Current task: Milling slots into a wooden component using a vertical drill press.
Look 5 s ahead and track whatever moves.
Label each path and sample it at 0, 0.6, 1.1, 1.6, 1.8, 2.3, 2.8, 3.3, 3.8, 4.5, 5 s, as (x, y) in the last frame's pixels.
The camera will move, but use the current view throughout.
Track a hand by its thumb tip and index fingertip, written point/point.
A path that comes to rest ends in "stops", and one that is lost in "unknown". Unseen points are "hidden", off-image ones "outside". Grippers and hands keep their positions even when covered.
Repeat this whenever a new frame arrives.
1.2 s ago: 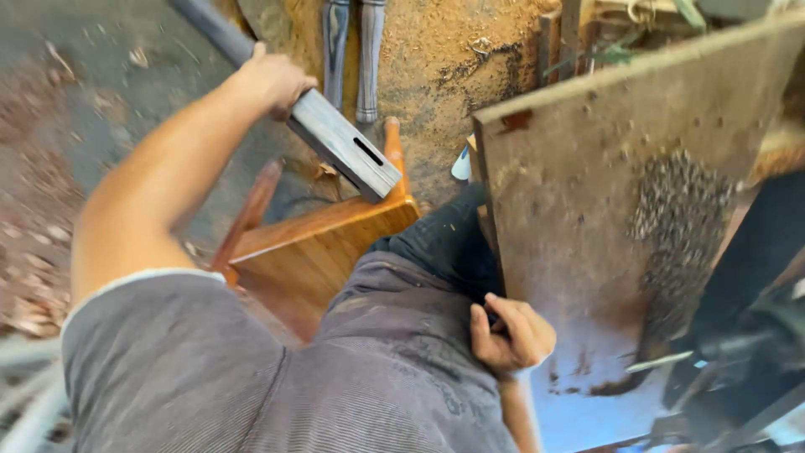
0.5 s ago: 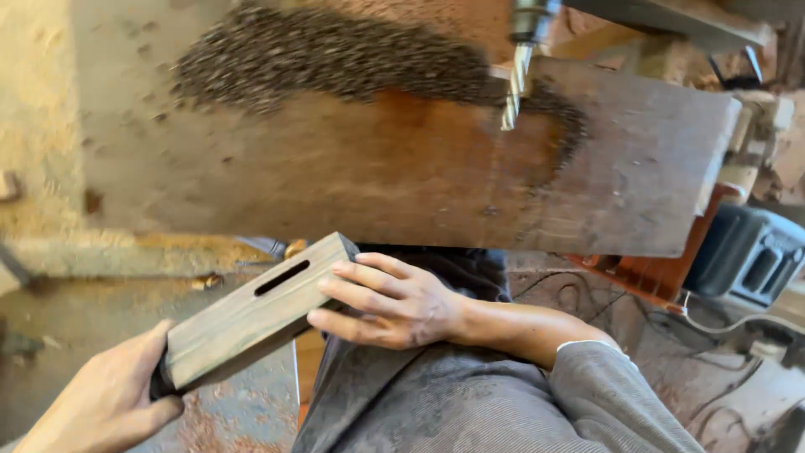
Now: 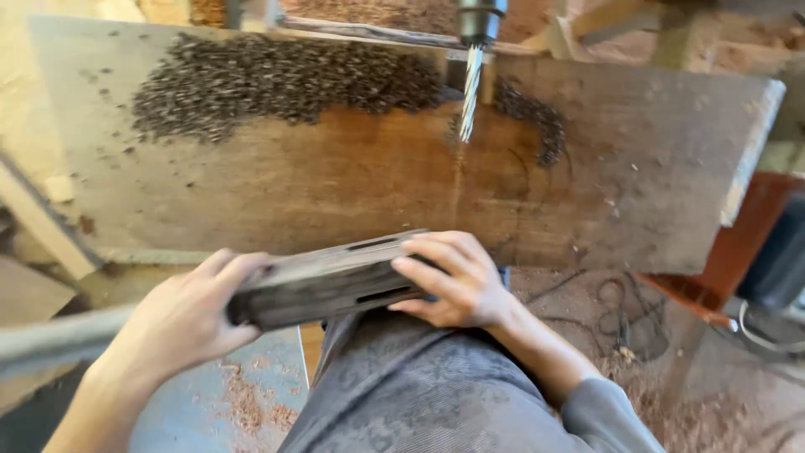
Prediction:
dark turned wooden leg with slots: (258, 298) (250, 253) (228, 179) (235, 163) (234, 162) (237, 154) (238, 161) (236, 162) (238, 151) (246, 139) (243, 147)
left hand: (258, 329)/(270, 257) (322, 263)/(330, 217) (311, 223)/(335, 171) (314, 213)/(342, 153) (314, 216)/(342, 151) (322, 223)/(346, 158) (320, 230)/(348, 167) (322, 231)/(348, 167) (329, 218)/(349, 155) (327, 212)/(353, 150) (324, 229)/(349, 161)
right hand: (396, 304)/(399, 262) (453, 246)/(470, 236) (466, 214)/(491, 202) (471, 203)/(495, 190) (473, 202)/(495, 190) (487, 211)/(514, 181) (476, 219)/(497, 194) (478, 203)/(492, 185) (481, 194)/(493, 179) (489, 187)/(501, 171) (479, 202)/(492, 183)

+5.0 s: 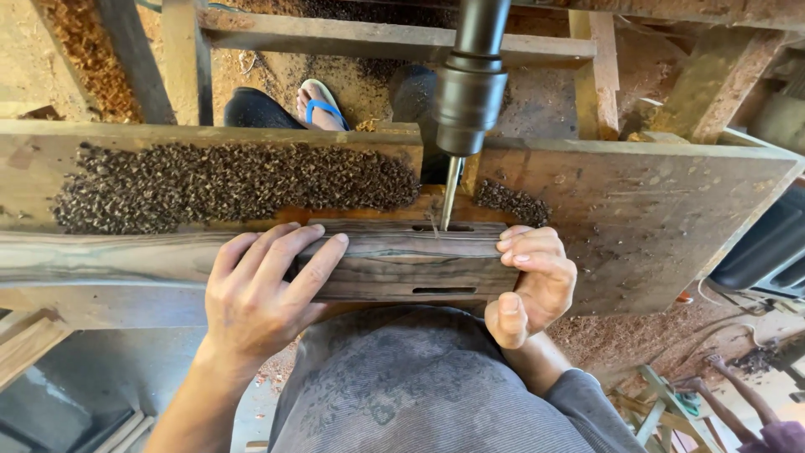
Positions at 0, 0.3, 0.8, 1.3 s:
left hand: (322, 303)/(340, 237) (317, 299)/(338, 237) (321, 298)/(335, 236) (328, 287)/(336, 231)

